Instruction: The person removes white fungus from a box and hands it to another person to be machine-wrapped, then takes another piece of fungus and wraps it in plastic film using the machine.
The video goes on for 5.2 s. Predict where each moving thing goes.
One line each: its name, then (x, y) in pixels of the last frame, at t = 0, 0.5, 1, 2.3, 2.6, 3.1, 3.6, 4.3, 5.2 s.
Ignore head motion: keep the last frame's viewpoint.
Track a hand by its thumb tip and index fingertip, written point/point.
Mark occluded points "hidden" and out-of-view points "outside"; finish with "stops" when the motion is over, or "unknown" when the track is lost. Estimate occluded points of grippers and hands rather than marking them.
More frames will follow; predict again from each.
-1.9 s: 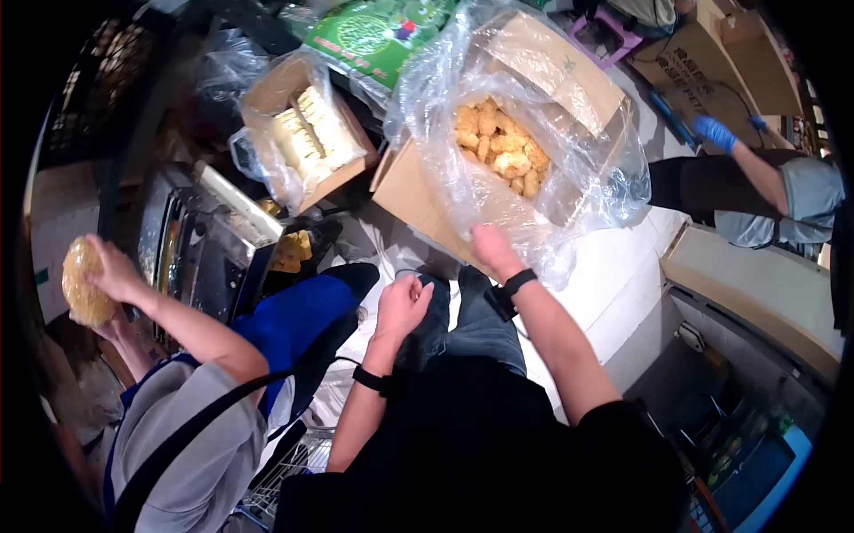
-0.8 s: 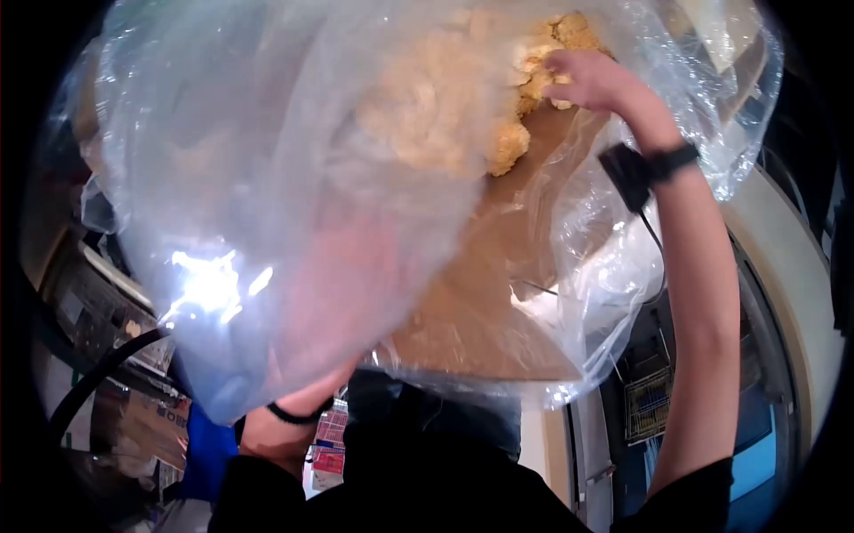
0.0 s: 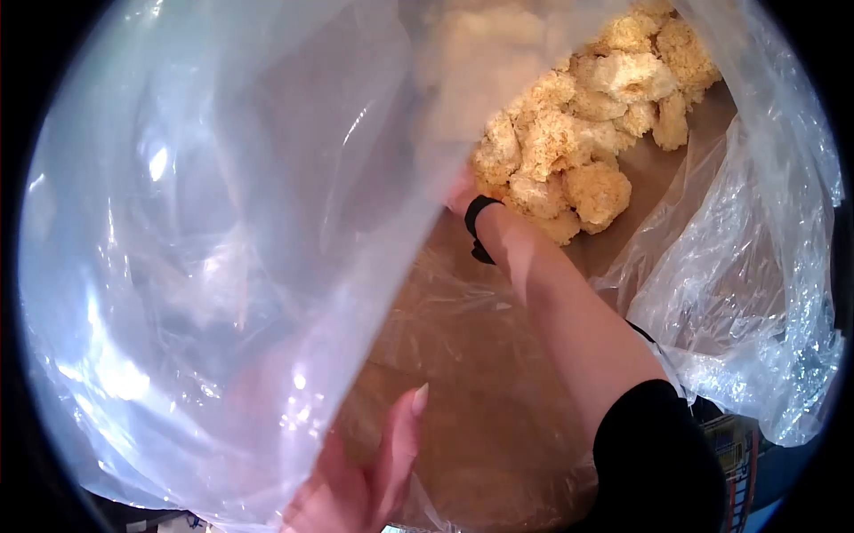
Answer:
clear plastic liner bag: (400, 227) (400, 372) (434, 417) outside stops
round pale yellow white fungus: hidden (471, 150) (353, 277) (323, 524) outside hidden hidden outside hidden
round pale yellow white fungus: hidden hidden (562, 142) (581, 258) hidden hidden hidden outside (172, 497)
left hand: (417, 392)/(355, 346) (419, 442)/(268, 298) (376, 484)/(289, 371) outside/(246, 452) unknown
right hand: (424, 174)/(436, 145) (526, 153)/(497, 97) (509, 193)/(484, 179) (603, 266)/(609, 252) unknown

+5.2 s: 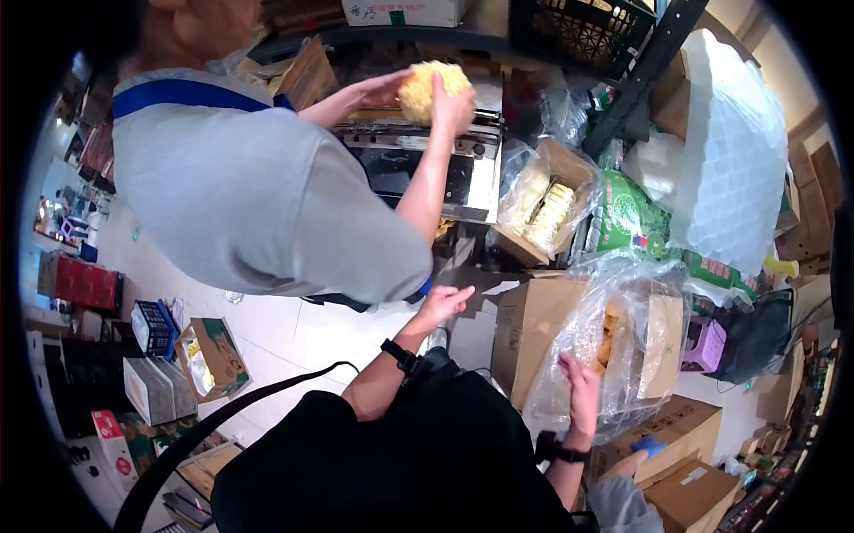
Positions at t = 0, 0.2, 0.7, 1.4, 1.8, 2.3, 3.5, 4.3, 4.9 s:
left hand: (472, 287)/(462, 304) (473, 323)/(457, 322) (425, 343)/(419, 340) (408, 341)/(401, 343) (433, 330)/(426, 332) stops
right hand: (572, 357)/(562, 354) (582, 429)/(564, 438) (504, 449)/(508, 449) (510, 319)/(514, 317) (535, 343)/(533, 348) (542, 336)/(540, 341) stops

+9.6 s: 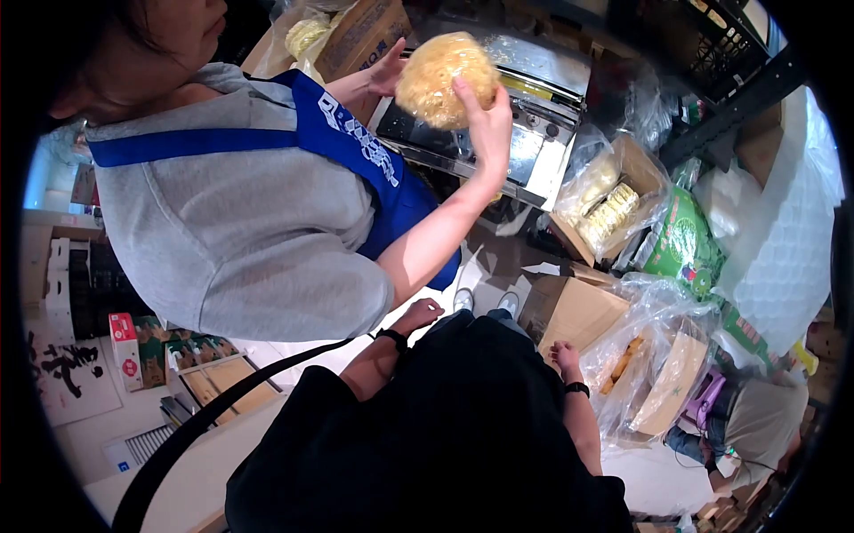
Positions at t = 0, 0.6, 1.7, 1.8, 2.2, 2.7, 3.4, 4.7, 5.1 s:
right hand: (556, 338)/(553, 339) (556, 337)/(553, 339) (556, 337)/(553, 339) (556, 337)/(553, 339) (556, 337)/(553, 339) (556, 337)/(553, 339) (555, 340)/(553, 342) (533, 382)/(529, 385) (528, 386)/(524, 388)

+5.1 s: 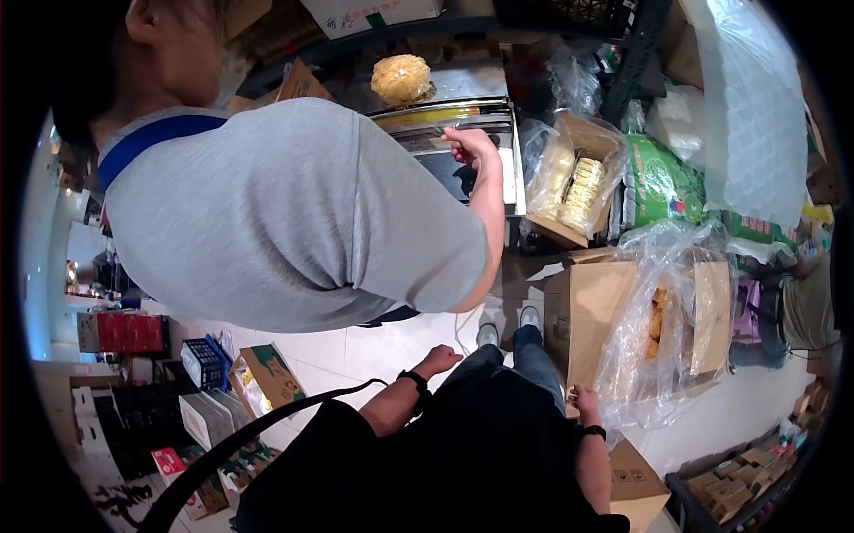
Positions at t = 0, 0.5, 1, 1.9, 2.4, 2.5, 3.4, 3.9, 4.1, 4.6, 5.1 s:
left hand: (463, 355)/(452, 358) (464, 350)/(453, 356) (475, 340)/(464, 347) (481, 337)/(471, 343) stops
right hand: (575, 383)/(572, 386) (588, 352)/(584, 358) (595, 324)/(592, 330) stops

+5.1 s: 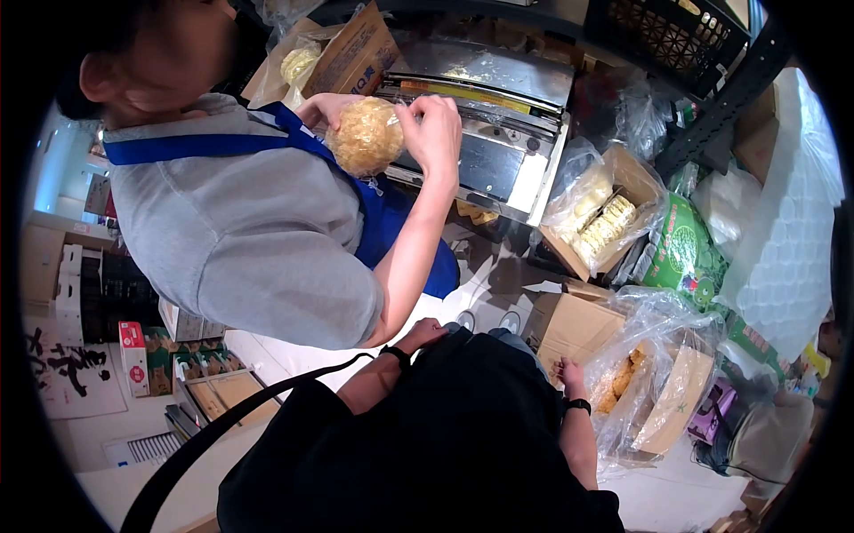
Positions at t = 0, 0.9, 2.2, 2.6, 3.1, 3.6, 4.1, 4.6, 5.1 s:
right hand: (562, 354)/(559, 357) (562, 353)/(558, 357) (563, 349)/(559, 355) (561, 354)/(555, 361) (561, 357)/(555, 363) (562, 355)/(556, 361) (561, 355)/(555, 362) (540, 379)/(536, 381) (518, 415)/(511, 418)

